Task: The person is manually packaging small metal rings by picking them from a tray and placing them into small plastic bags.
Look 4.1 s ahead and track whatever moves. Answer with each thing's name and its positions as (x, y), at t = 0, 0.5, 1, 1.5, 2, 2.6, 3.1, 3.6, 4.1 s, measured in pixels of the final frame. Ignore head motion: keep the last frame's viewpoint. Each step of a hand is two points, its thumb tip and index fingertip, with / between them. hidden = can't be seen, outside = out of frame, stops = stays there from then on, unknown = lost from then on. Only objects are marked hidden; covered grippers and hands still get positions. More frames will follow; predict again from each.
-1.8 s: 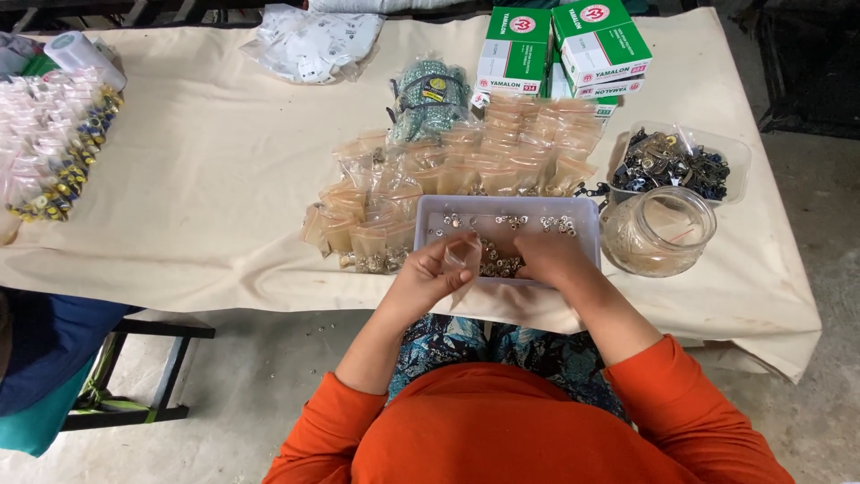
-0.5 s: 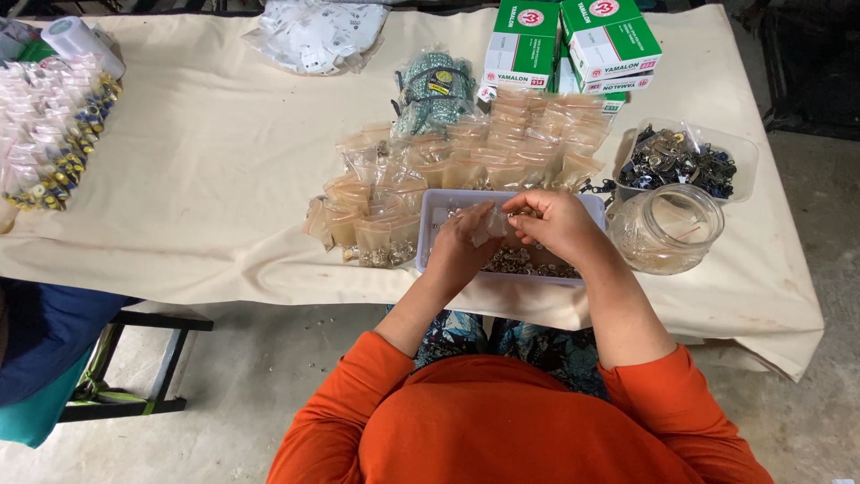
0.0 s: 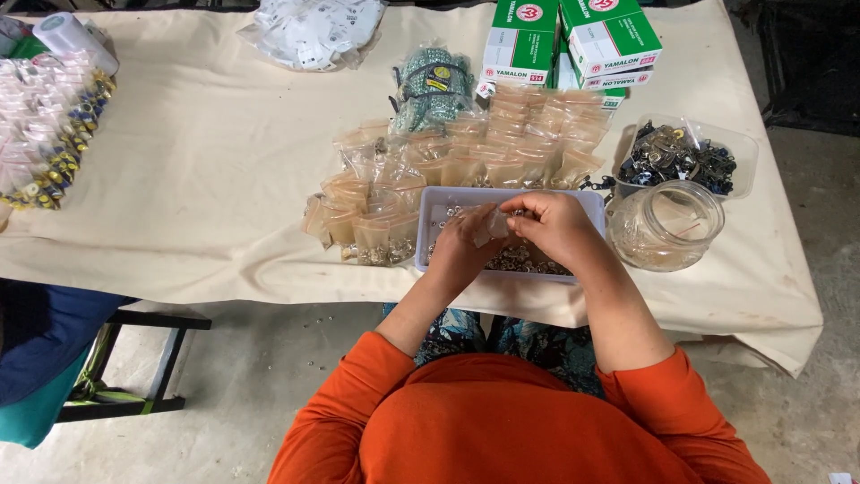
small clear plastic bag: (490, 226) (489, 229) (475, 224) (476, 225) (486, 227) (488, 228) (489, 228) (475, 227) (472, 223)
left hand: (506, 240)/(495, 203) (501, 240)/(490, 209) (491, 234)/(478, 202) (491, 236)/(479, 204) (503, 239)/(489, 208) (500, 240)/(491, 208) (503, 238)/(494, 210) (490, 236)/(480, 205) (486, 234)/(473, 202)
right hand: (510, 221)/(501, 209) (514, 227)/(500, 213) (486, 264)/(504, 241) (504, 240)/(499, 236) (513, 214)/(505, 209) (511, 216)/(505, 209) (511, 220)/(504, 213) (517, 238)/(515, 230) (505, 262)/(510, 251)

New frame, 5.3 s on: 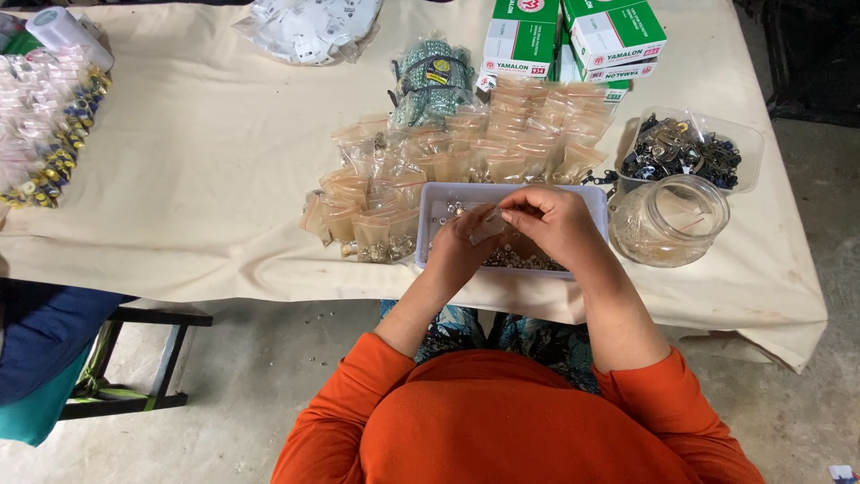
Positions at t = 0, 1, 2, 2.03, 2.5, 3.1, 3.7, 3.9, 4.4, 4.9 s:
small clear plastic bag: (488, 226) (460, 208) (474, 220) (474, 220) (477, 220) (485, 223) (487, 223) (488, 224) (487, 225) (478, 219)
left hand: (502, 237)/(493, 203) (474, 217)/(462, 186) (489, 232)/(478, 200) (489, 232)/(478, 200) (491, 231)/(481, 199) (498, 236)/(488, 203) (499, 235)/(489, 203) (501, 237)/(492, 203) (502, 238)/(496, 204) (490, 232)/(482, 199)
right hand: (505, 214)/(500, 205) (454, 261)/(460, 259) (534, 252)/(530, 245) (534, 253)/(532, 246) (527, 236)/(522, 229) (510, 215)/(507, 202) (510, 217)/(507, 208) (508, 218)/(504, 211) (508, 214)/(502, 204) (516, 236)/(528, 231)

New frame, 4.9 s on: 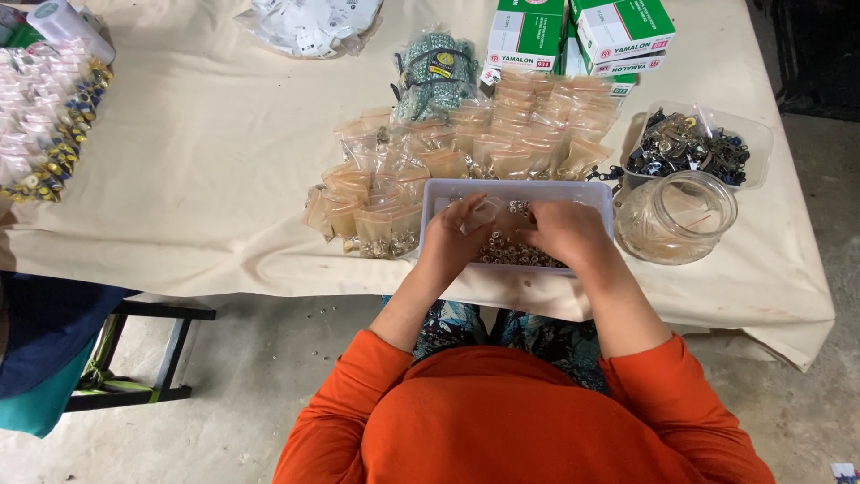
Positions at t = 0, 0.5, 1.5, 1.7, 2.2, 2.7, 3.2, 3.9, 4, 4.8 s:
left hand: (493, 228)/(485, 194) (496, 229)/(486, 196) (506, 232)/(497, 198) (510, 233)/(499, 200) (508, 232)/(501, 200) (497, 225)/(485, 193) (494, 227)/(485, 195) (507, 231)/(495, 197) (508, 230)/(495, 197) (490, 220)/(481, 189)
right hand: (519, 233)/(531, 227) (519, 248)/(518, 243) (507, 212)/(500, 206) (511, 208)/(506, 204) (504, 210)/(500, 204) (505, 258)/(513, 238) (527, 224)/(515, 219) (507, 204)/(500, 196) (506, 203)/(499, 196) (497, 229)/(496, 225)

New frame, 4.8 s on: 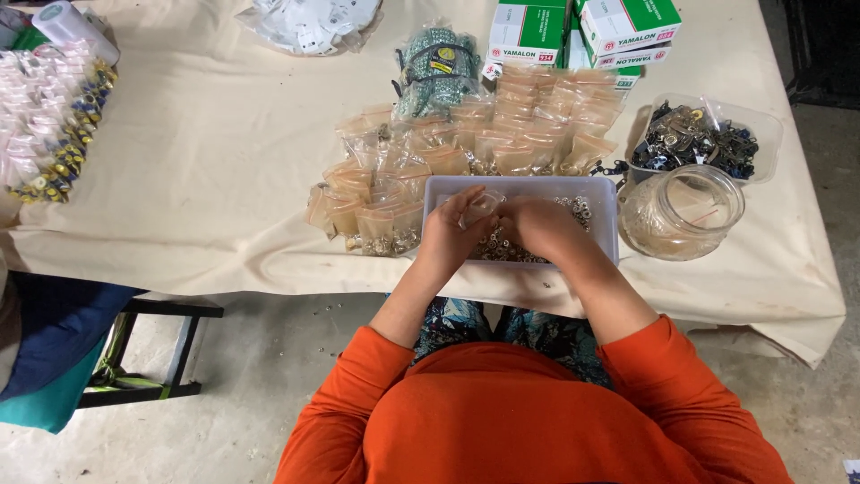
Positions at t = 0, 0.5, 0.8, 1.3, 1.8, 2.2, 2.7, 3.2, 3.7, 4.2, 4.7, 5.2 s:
small clear plastic bag: (480, 210) (481, 210) (484, 211) (490, 216) (490, 217) (489, 219) (490, 221) (490, 216) (491, 215) (496, 217) (493, 220) (502, 218)
left hand: (492, 217)/(482, 185) (493, 221)/(485, 189) (495, 224)/(486, 191) (500, 229)/(495, 196) (500, 229)/(496, 194) (501, 231)/(496, 197) (504, 231)/(499, 199) (503, 228)/(497, 193) (505, 228)/(495, 195) (509, 231)/(500, 199) (508, 230)/(500, 198) (509, 223)/(510, 192)
right hand: (499, 226)/(499, 222) (539, 228)/(561, 226) (545, 253)/(547, 245) (528, 212)/(526, 203) (515, 203)/(510, 192) (507, 206)/(503, 198) (504, 209)/(498, 200) (526, 254)/(535, 234) (541, 256)/(536, 245) (523, 207)/(515, 202) (508, 209)/(500, 203) (518, 223)/(497, 192)

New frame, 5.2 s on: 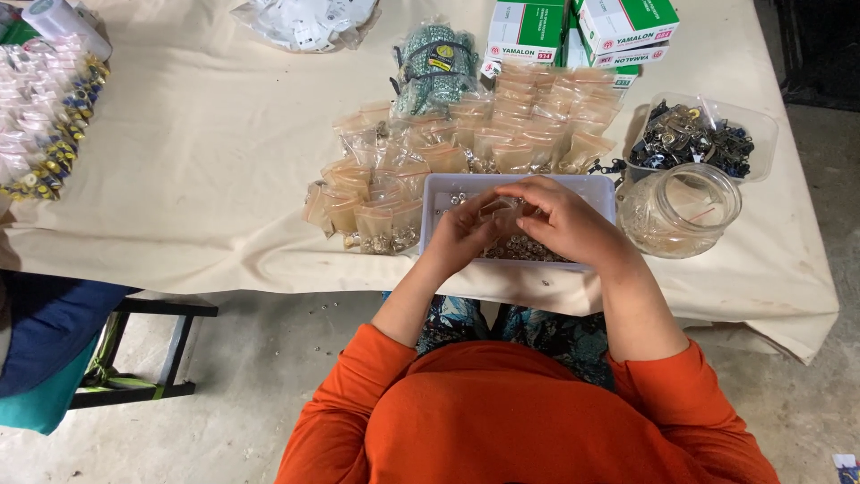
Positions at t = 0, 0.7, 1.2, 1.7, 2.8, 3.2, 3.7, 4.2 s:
small clear plastic bag: (501, 215) (506, 223) (481, 132) (488, 146) hidden hidden hidden hidden
small clear plastic bag: hidden hidden hidden hidden hidden (696, 174) (539, 238) (496, 220)
left hand: (507, 220)/(508, 189) (515, 248)/(511, 251) (412, 243)/(376, 206) (421, 248)/(390, 210) (425, 249)/(399, 213) (431, 242)/(401, 200) (497, 225)/(515, 233) (494, 221)/(486, 222)
right hand: (517, 220)/(496, 189) (521, 219)/(523, 219) (493, 134)/(491, 126) (524, 161)/(521, 146) (645, 208)/(647, 218) (728, 169)/(717, 158) (573, 240)/(561, 239) (556, 232)/(547, 219)

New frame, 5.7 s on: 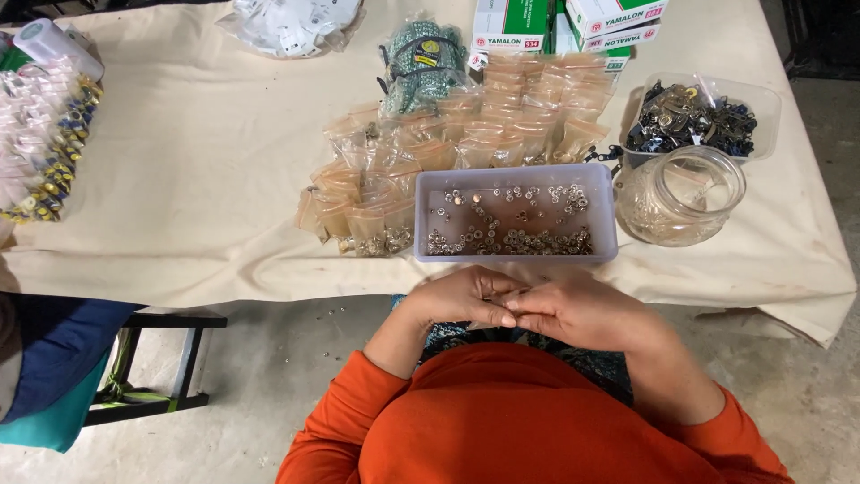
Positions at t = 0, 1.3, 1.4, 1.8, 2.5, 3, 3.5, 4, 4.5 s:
small clear plastic bag: (508, 298) (476, 291) (476, 291) (475, 291) (473, 294) (472, 296) (484, 334) (471, 302) (467, 278)
left hand: (512, 326)/(531, 294) (480, 317)/(493, 281) (480, 316)/(491, 281) (480, 314)/(491, 283) (480, 319)/(488, 290) (480, 322)/(490, 292) (481, 360)/(507, 324) (473, 323)/(489, 291) (473, 302)/(484, 262)
right hand: (512, 317)/(512, 324) (536, 218)/(535, 228) (552, 229)/(544, 240) (553, 281)/(560, 281) (557, 272)/(553, 260) (548, 283)/(541, 271) (466, 252)/(451, 240) (538, 241)/(537, 245) (545, 249)/(541, 226)

